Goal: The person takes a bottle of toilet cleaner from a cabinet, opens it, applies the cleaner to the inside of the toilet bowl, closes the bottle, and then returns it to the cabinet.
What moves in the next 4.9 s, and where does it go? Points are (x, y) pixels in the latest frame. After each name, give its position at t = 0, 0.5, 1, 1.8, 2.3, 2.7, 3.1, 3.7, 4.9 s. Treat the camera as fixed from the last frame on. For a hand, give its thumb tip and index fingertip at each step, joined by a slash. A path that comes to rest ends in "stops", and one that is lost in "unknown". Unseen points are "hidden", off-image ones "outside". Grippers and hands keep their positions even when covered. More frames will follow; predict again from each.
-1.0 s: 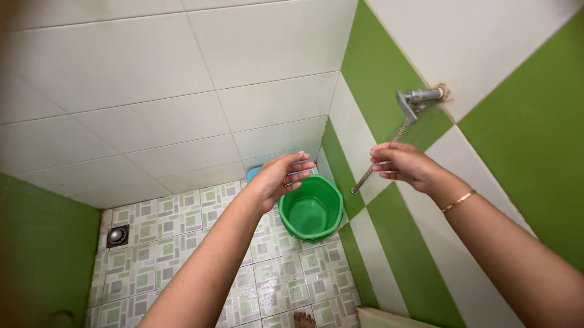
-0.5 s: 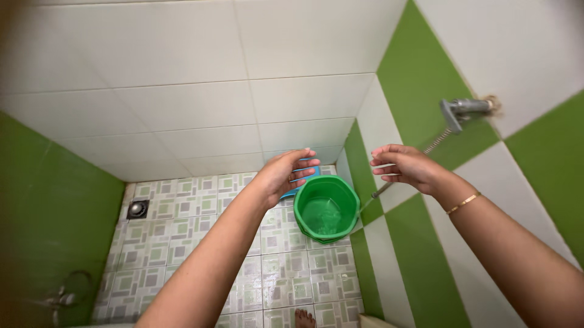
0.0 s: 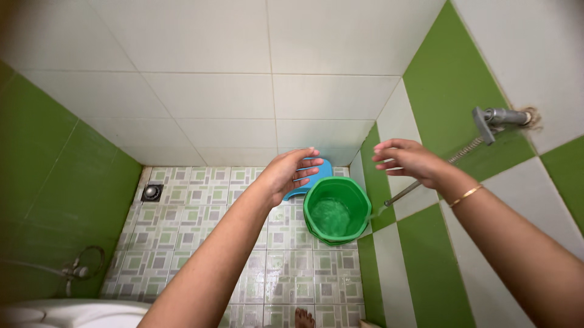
left hand: (310, 148)/(317, 154) (334, 149)/(340, 154) (311, 174)/(314, 179) (299, 208)/(300, 212) (293, 208)/(294, 212) (264, 209)/(267, 212) (185, 264)/(193, 263) outside outside
right hand: (381, 152)/(376, 152) (396, 164)/(393, 163) (334, 197)/(334, 197) (307, 224)/(309, 222) (308, 233)/(304, 225) (294, 208)/(293, 207) (227, 237)/(226, 236) outside outside

